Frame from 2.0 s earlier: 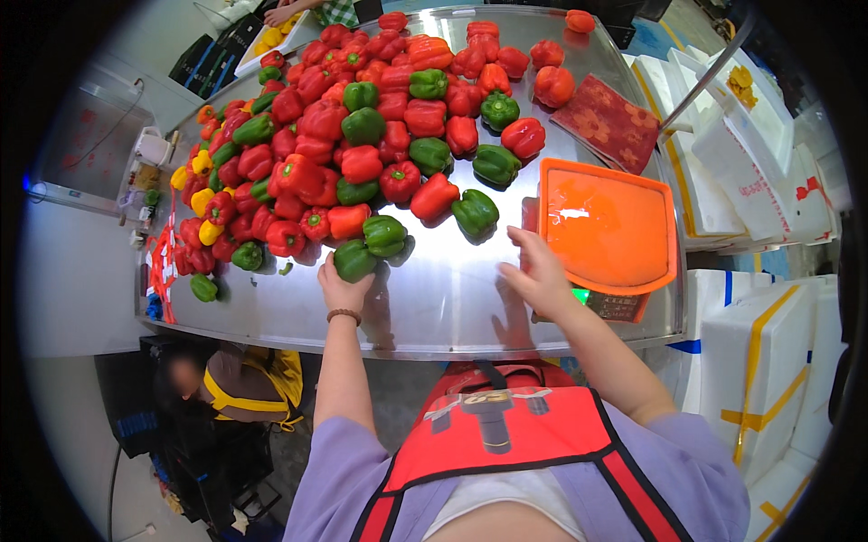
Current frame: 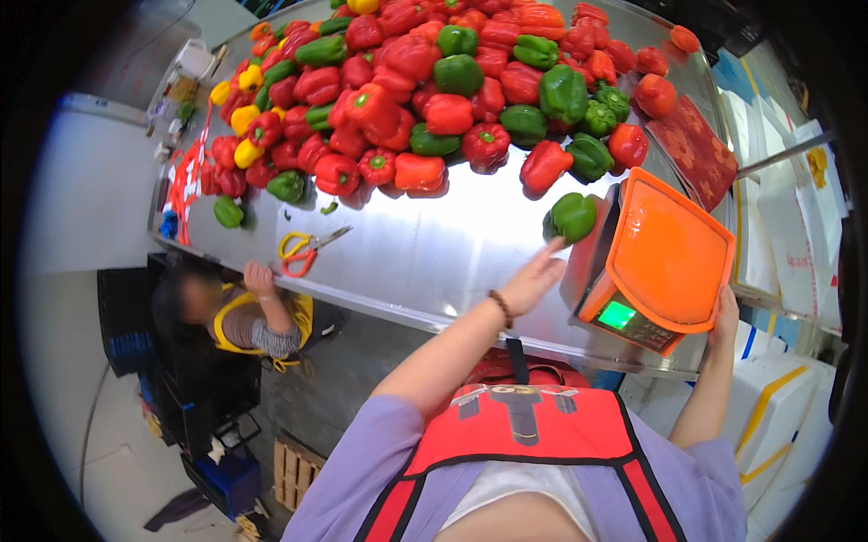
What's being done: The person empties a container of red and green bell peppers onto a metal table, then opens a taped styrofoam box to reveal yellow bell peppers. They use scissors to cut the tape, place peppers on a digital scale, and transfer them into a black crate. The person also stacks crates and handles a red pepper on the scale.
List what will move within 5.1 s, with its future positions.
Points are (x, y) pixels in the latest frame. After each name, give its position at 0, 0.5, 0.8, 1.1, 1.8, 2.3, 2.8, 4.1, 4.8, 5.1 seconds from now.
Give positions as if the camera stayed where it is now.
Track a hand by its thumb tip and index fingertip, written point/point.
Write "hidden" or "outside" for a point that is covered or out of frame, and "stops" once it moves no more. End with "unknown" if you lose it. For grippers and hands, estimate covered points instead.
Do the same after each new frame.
digital scale with orange tray: (658, 260) (601, 249) (606, 252) (605, 254) (614, 246) stops
scissors with red and yellow handles: (308, 248) (308, 248) (311, 241) (317, 243) (290, 185) (688, 479) (657, 525) (705, 511) (688, 501) (694, 504)
long yellow tape strip: (759, 406) (759, 406) (759, 406) (759, 406) (759, 406) (759, 406) (729, 483) (825, 261) (703, 530) (703, 530)
left hand: (562, 266)/(557, 241) (385, 257)/(365, 237) (308, 258)/(301, 247) (309, 257)/(301, 238) (301, 199)/(300, 190) (677, 462)/(688, 447) (722, 471)/(735, 465) unknown
right hand: (725, 287)/(716, 276) (674, 288)/(667, 278) (680, 292)/(673, 279) (665, 311)/(663, 298) (629, 386)/(632, 370) (649, 471)/(685, 460) (639, 510)/(655, 506) (703, 491)/(707, 498) (671, 497)/(684, 499) (678, 500)/(693, 499)

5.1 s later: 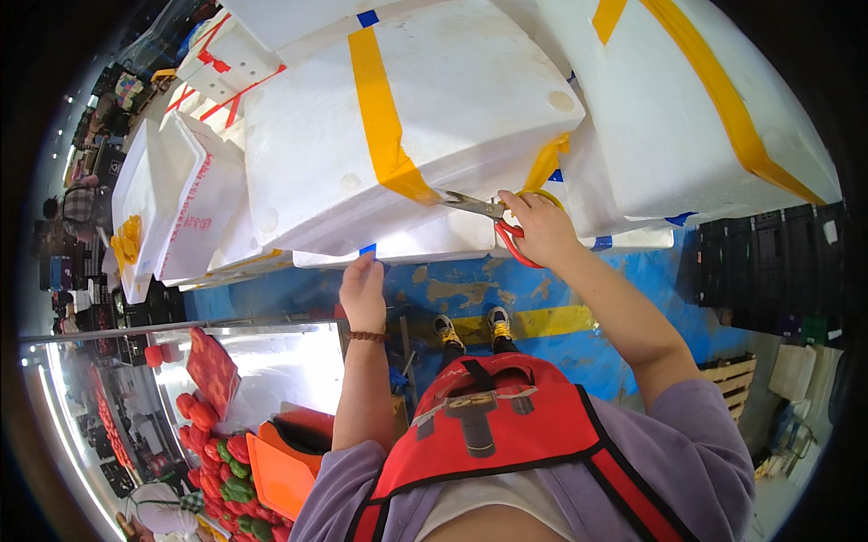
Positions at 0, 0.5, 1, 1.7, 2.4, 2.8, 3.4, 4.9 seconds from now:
scissors with red and yellow handles: (500, 215) (494, 203) (501, 208) (509, 250) (521, 249) (511, 247) (504, 229) (589, 171)
short yellow tape strip: (380, 115) (380, 115) (380, 115) (377, 111) (378, 109) (377, 98) (275, 95) (336, 52)
left hand: (377, 265)/(372, 255) (374, 285)/(371, 275) (376, 260)/(373, 250) (423, 191)/(428, 191) (404, 199)/(406, 203) (367, 180)/(369, 177) (171, 170)/(174, 166) (325, 49)/(321, 52)
right hand: (516, 228)/(506, 196) (517, 217)/(494, 188) (482, 231)/(485, 195) (494, 269)/(502, 235) (509, 267)/(516, 234) (505, 267)/(505, 232) (501, 260)/(500, 218) (566, 172)/(602, 144)

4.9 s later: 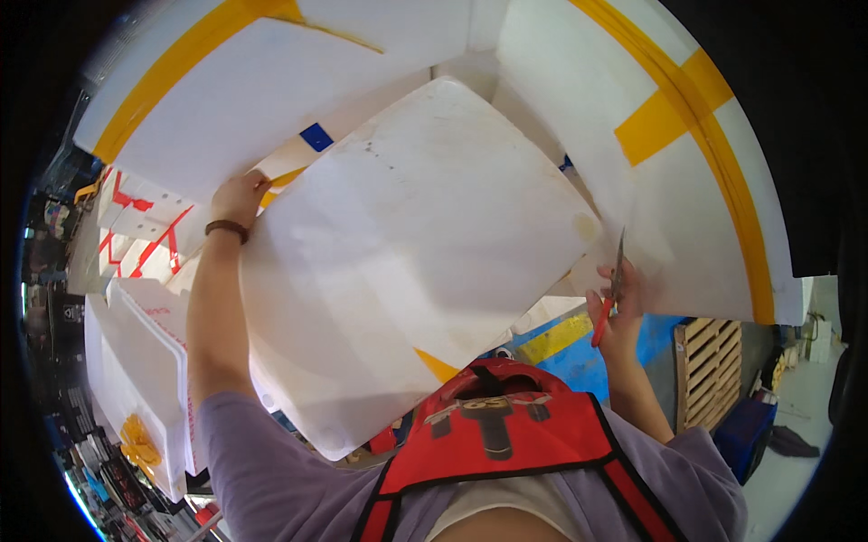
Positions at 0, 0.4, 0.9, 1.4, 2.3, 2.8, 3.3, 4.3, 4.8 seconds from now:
scissors with red and yellow handles: (613, 291) (589, 253) (581, 258) (588, 291) (629, 358) (632, 369) (587, 366) (601, 291) (597, 295)
white foam box of yellow peppers: hidden hidden hidden (439, 334) (524, 375) (524, 375) (524, 375) (440, 379) (410, 379)
white foam box lid: (407, 257) (405, 254) (402, 252) (376, 240) (374, 254) (374, 254) (374, 254) (374, 254) (362, 274)
long yellow tape strip: (555, 279) (555, 279) (555, 279) (581, 286) (629, 331) (465, 111) outside (162, 383) (217, 376)
left hand: (264, 184)/(260, 186) (242, 216)/(245, 215) (278, 406)/(296, 382) (308, 434)/(300, 421) (545, 347)/(556, 311) (416, 44)/(410, 43) outside (144, 463)/(143, 454) (262, 421)/(265, 404)
right hand: (591, 294)/(620, 260) (574, 263)/(605, 230) (560, 263)/(585, 244) (579, 304)/(588, 274) (615, 366)/(635, 336) (623, 378)/(638, 345) (587, 384)/(590, 352) (580, 302)/(591, 267) (576, 303)/(591, 268)

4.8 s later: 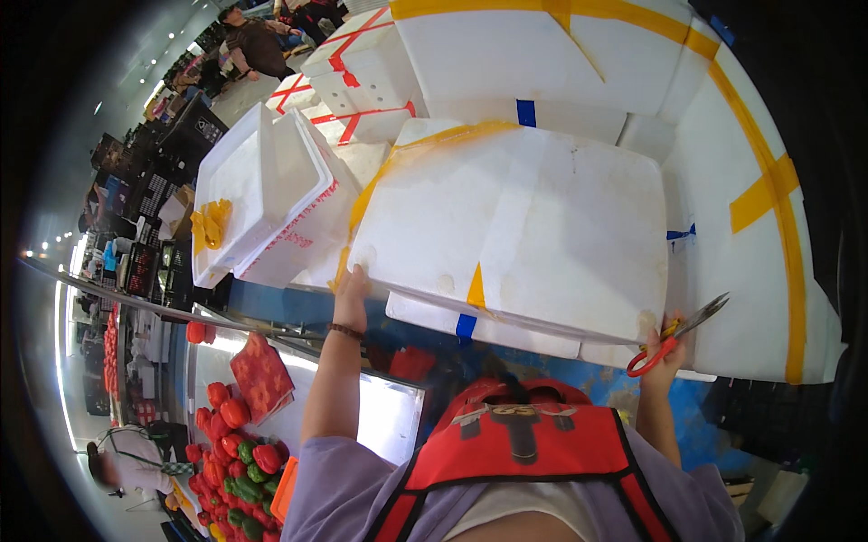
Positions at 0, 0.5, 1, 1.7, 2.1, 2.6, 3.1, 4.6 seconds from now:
scissors with red and yellow handles: (671, 336) (662, 359) (543, 346) (540, 345) (534, 342) (660, 351) (683, 340) (521, 338)
white foam box of yellow peppers: (495, 314) (503, 313) (503, 313) (503, 313) (503, 313) (503, 313) (503, 313) (526, 243)
white foam box lid: (509, 224) (513, 224) (513, 224) (513, 224) (513, 224) (518, 224) (525, 210) (503, 130)
left hand: (353, 264)/(362, 259) (452, 318)/(449, 311) (444, 358)/(442, 354) (428, 371)/(429, 368) (413, 356)/(413, 352) (335, 266)/(340, 260) (338, 237)/(342, 227) (362, 184)/(349, 138)
right hand: (653, 331)/(677, 312) (642, 351)/(672, 331) (549, 363)/(559, 336) (545, 360)/(559, 341) (542, 354)/(547, 336) (641, 354)/(660, 332) (669, 329)/(689, 316) (534, 338)/(529, 320)

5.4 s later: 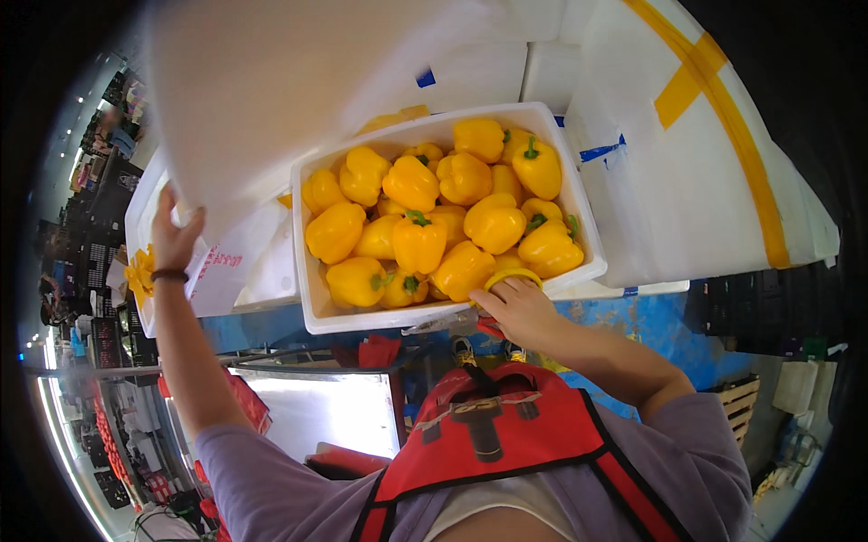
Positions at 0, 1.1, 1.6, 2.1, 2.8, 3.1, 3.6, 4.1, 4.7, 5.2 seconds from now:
scissors with red and yellow handles: (475, 312) (512, 305) (544, 328) (453, 427) (312, 443) (263, 405) (251, 403) stops
white foam box of yellow peppers: (441, 217) (420, 235) stops
white foam box lid: (278, 88) (162, 208) (140, 243) stops
left hand: (198, 211)/(183, 183) (148, 276)/(151, 282) (421, 345)/(412, 351) (424, 478)/(398, 468) outside outside outside outside outside outside
right hand: (494, 313)/(478, 294) (522, 323)/(522, 283) (541, 345)/(530, 306) (468, 417)/(454, 394) (320, 425)/(302, 401) (269, 389)/(260, 377) (293, 379)/(303, 372) outside (279, 483)/(269, 463) (293, 447)/(303, 432)

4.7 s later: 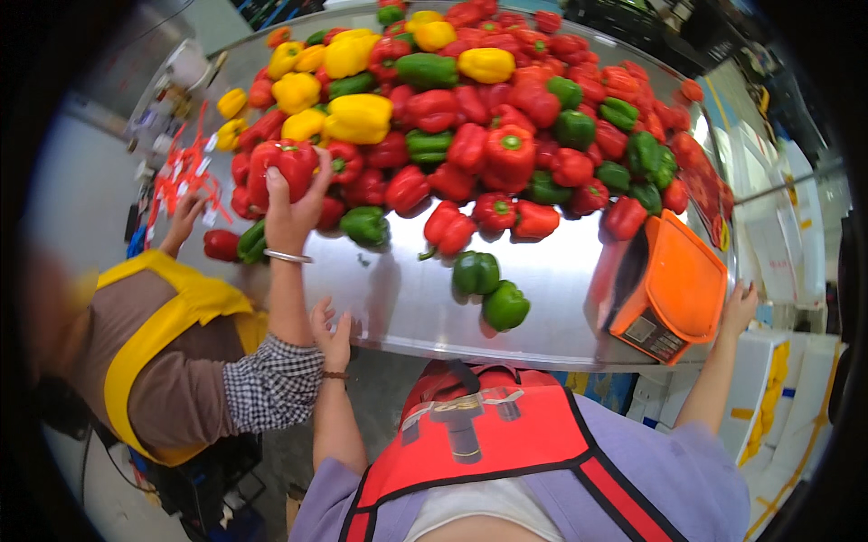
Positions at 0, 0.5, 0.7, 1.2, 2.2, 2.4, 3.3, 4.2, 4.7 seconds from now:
digital scale with orange tray: (674, 286) (670, 291) (669, 293) (698, 321) (603, 287) stops
red bell pepper: (587, 196) (587, 196) (587, 196) (587, 196) (587, 196) (594, 194) (690, 266) (683, 275) (683, 275)
left hand: (346, 315)/(328, 299) (559, 325)/(561, 291) (628, 313)/(623, 281) (670, 352)/(662, 307) (538, 310)/(537, 292) (518, 306)/(516, 288) (564, 244)/(566, 230) (576, 263)/(556, 247) (571, 249)/(555, 233)
right hand: (743, 281)/(753, 283) (737, 294)/(725, 291) (734, 299)/(719, 292) (762, 343)/(751, 327) (662, 228)/(670, 215) (603, 202)/(613, 186) (684, 279)/(699, 257) (785, 264)/(797, 265) (812, 255)/(815, 254)

